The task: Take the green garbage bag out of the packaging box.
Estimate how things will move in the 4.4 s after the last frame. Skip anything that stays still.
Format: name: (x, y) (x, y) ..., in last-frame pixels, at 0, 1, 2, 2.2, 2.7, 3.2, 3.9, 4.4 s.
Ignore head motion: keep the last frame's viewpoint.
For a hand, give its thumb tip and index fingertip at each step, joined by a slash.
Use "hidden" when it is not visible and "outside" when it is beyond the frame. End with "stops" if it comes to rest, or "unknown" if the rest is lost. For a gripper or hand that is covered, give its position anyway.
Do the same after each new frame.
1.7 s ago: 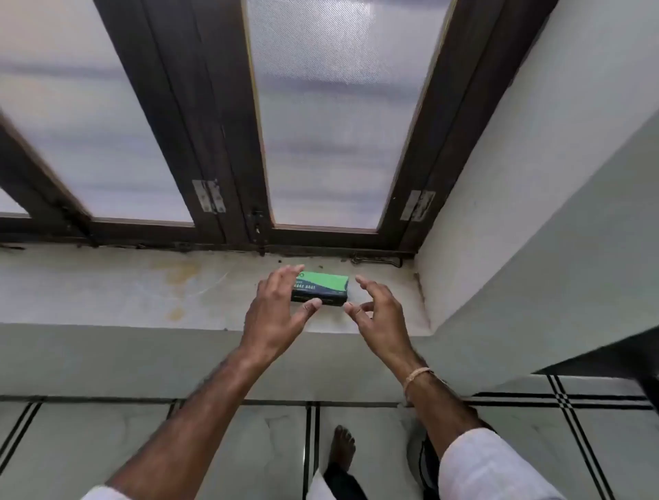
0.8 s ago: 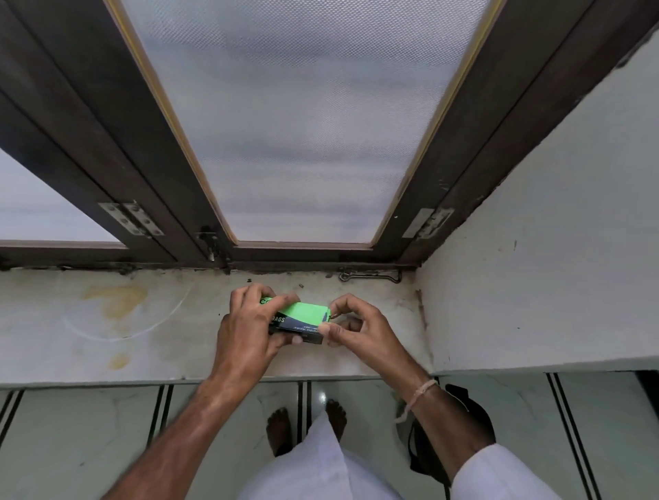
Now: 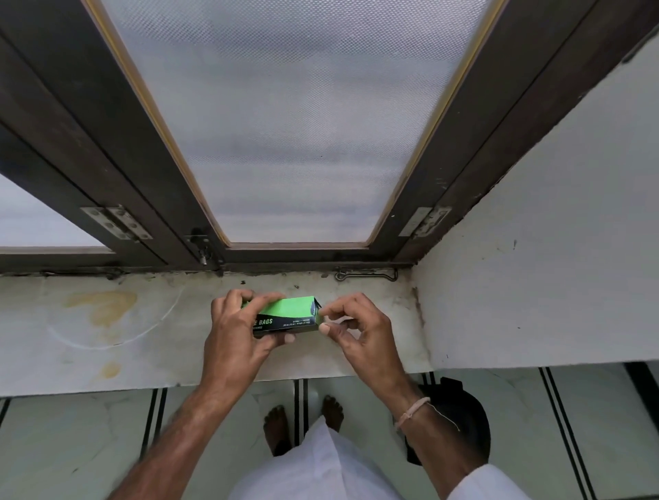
green and black garbage bag box: (280, 314) (286, 318) (280, 317) (267, 312) (258, 309) stops
roll of green garbage bags: hidden hidden (337, 319) (334, 315) (323, 302) (294, 330) (283, 341) (286, 332)
green garbage bag: hidden hidden hidden hidden hidden (326, 311) (336, 338) (335, 330)
left hand: (297, 335)/(282, 295) (303, 339)/(291, 295) (297, 342)/(289, 290) (290, 337)/(277, 290) (318, 293)/(309, 285) (297, 297)/(318, 300) (298, 309)/(312, 315) (294, 298)/(318, 305)
right hand: (323, 322)/(322, 311) (319, 331)/(325, 296) (333, 320)/(331, 306) (352, 316)/(352, 307) (342, 316)/(344, 312) (333, 310)/(332, 318) (366, 300)/(352, 299) (352, 298)/(341, 298)

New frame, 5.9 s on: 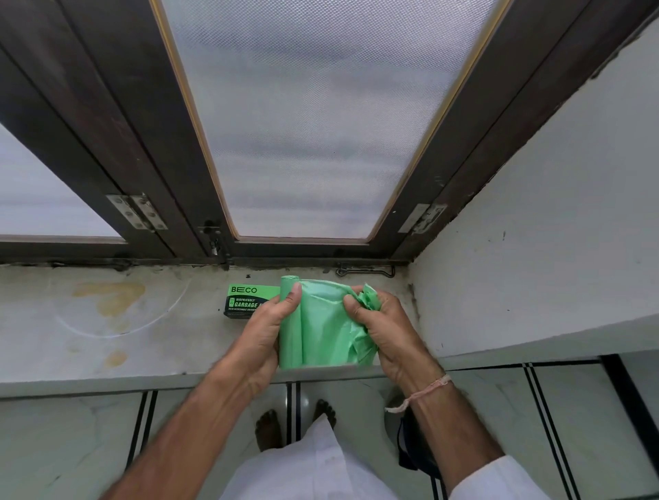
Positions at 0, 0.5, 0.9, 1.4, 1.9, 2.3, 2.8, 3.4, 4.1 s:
roll of green garbage bags: (290, 323) (301, 328) (303, 332) (304, 331) (312, 338) (311, 345) (324, 352) (318, 339) (311, 328)
green garbage bag: (339, 324) (344, 323) (342, 328) (344, 327) (347, 330) (344, 334) (346, 330) (346, 329) (344, 337)
left hand: (303, 285)/(322, 296) (304, 282)/(328, 295) (319, 288)/(331, 298) (304, 283)/(332, 295) (312, 291)/(331, 302) (324, 293)/(336, 310) (324, 299)/(343, 307) (318, 287)/(325, 297) (312, 283)/(319, 291)
right hand: (344, 298)/(340, 294) (339, 295)/(339, 297) (329, 299)/(328, 305) (334, 291)/(331, 297) (333, 299)/(334, 299) (331, 303)/(332, 304) (327, 305)/(330, 306) (326, 305)/(334, 304) (327, 312)/(335, 314)

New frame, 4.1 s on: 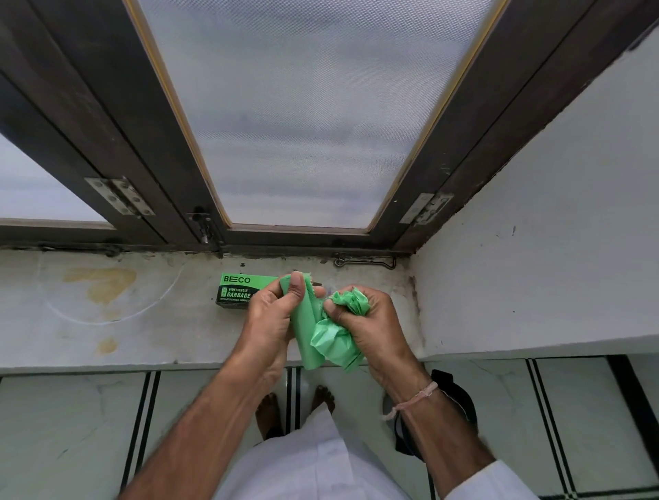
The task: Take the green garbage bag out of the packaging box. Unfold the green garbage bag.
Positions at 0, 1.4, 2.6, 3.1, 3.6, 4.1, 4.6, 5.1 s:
green and black garbage bag box: (257, 288) (257, 288) (257, 288) (265, 287) (295, 298) (289, 297) (279, 300) (280, 288)
roll of green garbage bags: (304, 323) (294, 303) (306, 298) (351, 299) (359, 304) hidden hidden hidden
green garbage bag: (338, 332) (347, 338) (343, 347) (385, 341) (376, 337) (371, 329) (368, 318) (350, 329)
left hand: (305, 276)/(313, 283) (295, 281)/(294, 268) (305, 284)/(304, 279) (265, 303)/(249, 267) (289, 319)/(283, 281) (289, 320)/(276, 285) (278, 320)/(270, 282) (281, 311)/(265, 275)
right hand: (321, 305)/(329, 309) (330, 307)/(324, 306) (324, 314)/(329, 293) (367, 309)/(371, 291) (353, 307)/(356, 283) (357, 295)/(355, 282) (334, 309)/(341, 286) (333, 296)/(345, 273)

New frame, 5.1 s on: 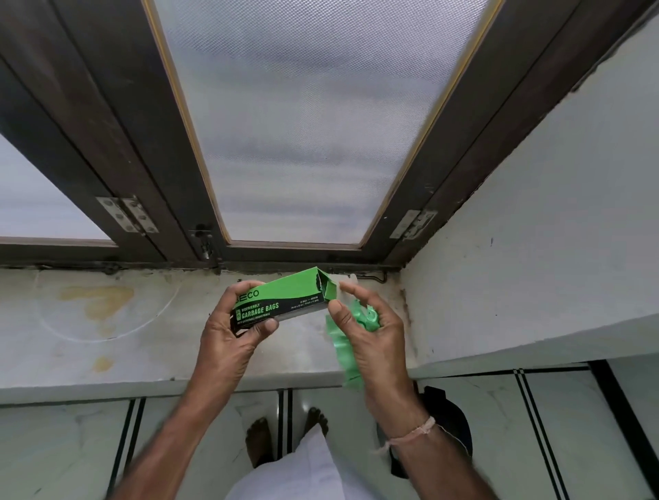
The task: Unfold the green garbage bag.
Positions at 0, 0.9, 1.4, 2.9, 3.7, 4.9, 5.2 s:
green and black garbage bag box: (280, 299) (279, 293) (280, 296) (277, 316) stops
green garbage bag: (347, 337) (341, 327) (336, 331) (391, 461) outside outside outside
left hand: (280, 321)/(264, 288) (280, 319)/(264, 282) (280, 321)/(265, 284) (326, 422)/(322, 416) outside outside outside
right hand: (330, 306)/(341, 284) (333, 291)/(338, 278) (336, 293)/(333, 284) (428, 445)/(419, 439) outside outside outside

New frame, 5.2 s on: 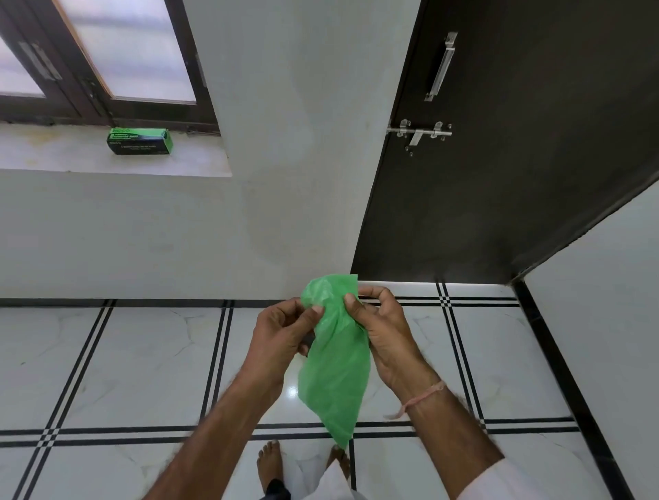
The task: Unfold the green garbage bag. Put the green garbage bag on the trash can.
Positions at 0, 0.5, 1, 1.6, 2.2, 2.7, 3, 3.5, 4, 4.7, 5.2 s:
green garbage bag: (335, 356) (310, 359) (314, 343) (330, 350) (318, 321) (329, 331) (336, 370) (321, 364) (330, 308) (285, 333) (265, 342)
left hand: (318, 308)/(325, 309) (295, 310)/(308, 313) (274, 313)/(294, 318) (332, 345)/(311, 342) (279, 309)/(291, 316) (263, 310)/(280, 312) (339, 320)/(332, 302) (308, 304)/(312, 314) (287, 303)/(305, 308) (254, 300)/(263, 312) (208, 295)/(233, 312)
right hand: (347, 293)/(354, 289) (345, 290)/(330, 295) (350, 283)/(337, 294) (356, 269)/(363, 282) (360, 293)/(350, 296) (372, 297)/(363, 297) (353, 285)/(347, 298) (377, 288)/(388, 291) (357, 297)/(345, 303) (295, 304)/(302, 327) (314, 300)/(305, 319)

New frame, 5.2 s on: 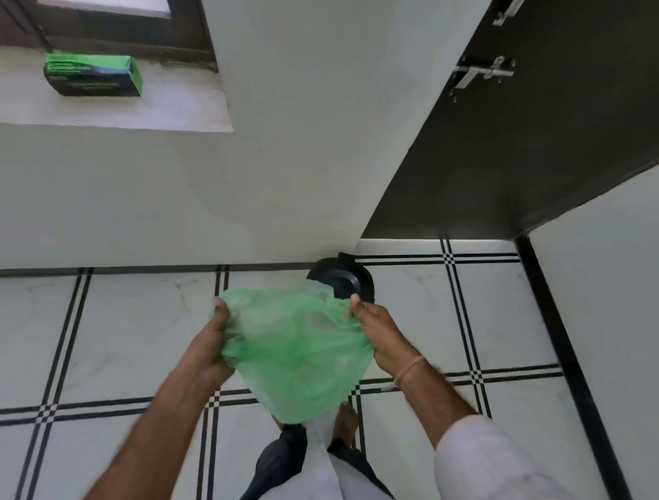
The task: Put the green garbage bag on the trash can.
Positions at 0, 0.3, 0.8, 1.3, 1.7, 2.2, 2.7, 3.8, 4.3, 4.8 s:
green garbage bag: (297, 348) (296, 324) (320, 285) (348, 288) (355, 280) (343, 285) (341, 281) (337, 279) (338, 283) (338, 290)
left hand: (223, 297)/(252, 311) (224, 276)/(255, 287) (254, 251)/(278, 260) (307, 260)/(318, 268) (309, 255)/(322, 259) (305, 265)/(311, 264) (303, 251)/(315, 258) (298, 253)/(310, 257) (306, 264)/(312, 258) (298, 288)/(305, 286)
right hand: (351, 296)/(340, 317) (364, 287)/(347, 296) (388, 254)/(369, 261) (403, 273)/(388, 282) (412, 275)/(394, 272) (382, 295)/(383, 286) (384, 272)/(375, 272) (377, 298)/(375, 292) (382, 297)/(376, 294) (371, 315)/(372, 311)

